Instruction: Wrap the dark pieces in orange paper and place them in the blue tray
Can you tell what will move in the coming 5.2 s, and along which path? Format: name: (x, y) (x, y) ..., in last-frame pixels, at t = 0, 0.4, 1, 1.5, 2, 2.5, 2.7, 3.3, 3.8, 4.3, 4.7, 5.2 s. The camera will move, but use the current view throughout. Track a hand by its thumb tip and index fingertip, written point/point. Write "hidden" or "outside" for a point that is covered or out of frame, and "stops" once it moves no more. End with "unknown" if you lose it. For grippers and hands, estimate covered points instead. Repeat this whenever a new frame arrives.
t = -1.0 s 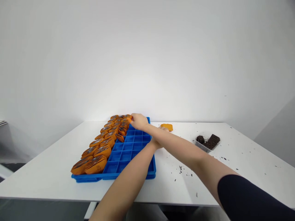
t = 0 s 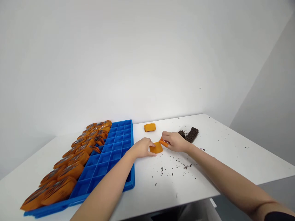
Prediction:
orange paper pouch: (156, 148) (160, 143) (156, 141) (156, 140) (155, 142) (154, 141) (154, 141) (157, 142) (153, 141) (152, 139) stops
dark square piece: hidden hidden hidden hidden (182, 134) (184, 132) (185, 125) (161, 134) (155, 137) (151, 136) (150, 133) (150, 133)
left hand: (156, 155)/(156, 149) (157, 144)/(157, 147) (162, 142)/(164, 143) (161, 142)/(157, 145) (160, 143)/(157, 145) (160, 140)/(156, 142) (160, 140)/(155, 141) (163, 144)/(159, 138) (162, 142)/(160, 137) (158, 140)/(156, 137) (156, 137)/(155, 136) (155, 138)/(155, 137)
right hand: (162, 141)/(163, 144) (162, 149)/(162, 142) (160, 146)/(165, 145) (175, 122)/(178, 122) (185, 133)/(189, 131) (186, 130)/(188, 127) (186, 125)/(188, 124) (166, 132)/(166, 133) (161, 134)/(162, 136) (157, 138)/(158, 138) (157, 132)/(156, 133) (156, 136)/(154, 132)

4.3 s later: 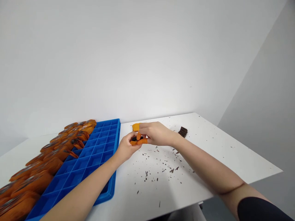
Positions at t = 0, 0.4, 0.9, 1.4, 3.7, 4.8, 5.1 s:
orange paper pouch: (135, 142) (134, 139) (134, 140) (133, 139) (74, 152) stops
left hand: (142, 143)/(140, 140) (141, 139)/(139, 138) (140, 140)/(140, 139) (139, 140)/(136, 141) (136, 143)/(134, 140) (137, 145)/(135, 142) (137, 145)/(136, 144)
right hand: (141, 141)/(142, 140) (141, 134)/(140, 135) (140, 138)/(138, 134) (138, 139)/(140, 137) (70, 147)/(68, 146) (65, 158)/(72, 154) (96, 125)/(96, 125)

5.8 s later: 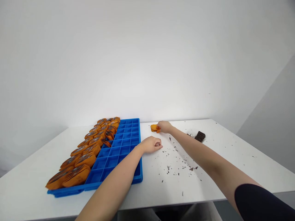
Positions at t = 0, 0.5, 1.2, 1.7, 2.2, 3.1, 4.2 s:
orange paper pouch: (155, 128) (162, 132) (170, 138) (167, 142) (168, 142) (162, 138) (164, 140)
dark square piece: hidden hidden hidden hidden hidden (189, 137) (196, 133)
left hand: (162, 147)/(159, 148) (162, 140)/(158, 142) (167, 138)/(166, 140) (170, 143)/(172, 142) (171, 145)/(169, 143) (167, 138)/(163, 138) (170, 140)/(165, 140)
right hand: (158, 132)/(158, 130) (168, 129)/(167, 129) (173, 143)/(179, 142) (172, 146)/(175, 145) (173, 145)/(179, 143) (190, 135)/(195, 134) (197, 132)/(200, 130)

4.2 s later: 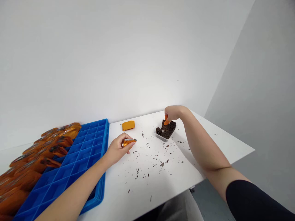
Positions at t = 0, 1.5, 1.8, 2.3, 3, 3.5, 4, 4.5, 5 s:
orange paper pouch: (129, 142) (130, 142) (128, 141) (127, 141) (126, 140) (124, 138) (58, 148) (50, 158) (48, 160)
dark square piece: (165, 125) (131, 133) (131, 133) (127, 137) hidden hidden hidden hidden hidden
left hand: (135, 141)/(131, 141) (137, 145)/(134, 134) (135, 144)/(131, 137) (135, 143)/(129, 138) (134, 141)/(132, 140) (130, 139)/(130, 134) unknown
right hand: (165, 125)/(168, 122) (136, 131)/(137, 130) (137, 131)/(139, 130) (134, 135)/(132, 133) (133, 134)/(131, 136) (125, 138)/(126, 135) (58, 145)/(66, 142) (48, 161)/(54, 155) (53, 161)/(52, 159)

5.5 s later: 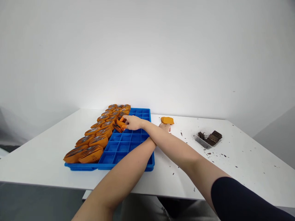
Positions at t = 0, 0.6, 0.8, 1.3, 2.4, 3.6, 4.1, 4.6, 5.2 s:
orange paper pouch: (121, 124) (119, 123) (119, 122) (123, 123) (126, 117) (116, 134) stops
right hand: (123, 127)/(121, 123) (122, 125)/(122, 122) (122, 125)/(121, 121) (125, 126)/(125, 128) (126, 117)/(130, 114) (116, 138)/(119, 138) (117, 134)/(119, 135) (153, 114)/(156, 119) (222, 116)/(211, 114)

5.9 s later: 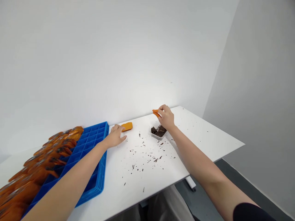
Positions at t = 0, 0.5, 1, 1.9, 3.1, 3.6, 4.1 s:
stack of orange paper pouches: (127, 126) (129, 125) (128, 126) (130, 151) (129, 142) (131, 149) (131, 149)
orange paper pouch: hidden hidden hidden hidden hidden (134, 141) (127, 136)
left hand: (126, 135)/(125, 129) (130, 129)/(129, 127) (130, 133)/(128, 130) (134, 155)/(132, 152) (137, 148)/(134, 150) (138, 143)/(132, 140) (125, 134)/(125, 132)
right hand: (156, 111)/(156, 113) (154, 112)/(155, 111) (153, 115)/(154, 115) (146, 123)/(146, 122) (138, 147)/(137, 142) (137, 137)/(138, 138) (134, 134)/(137, 135)

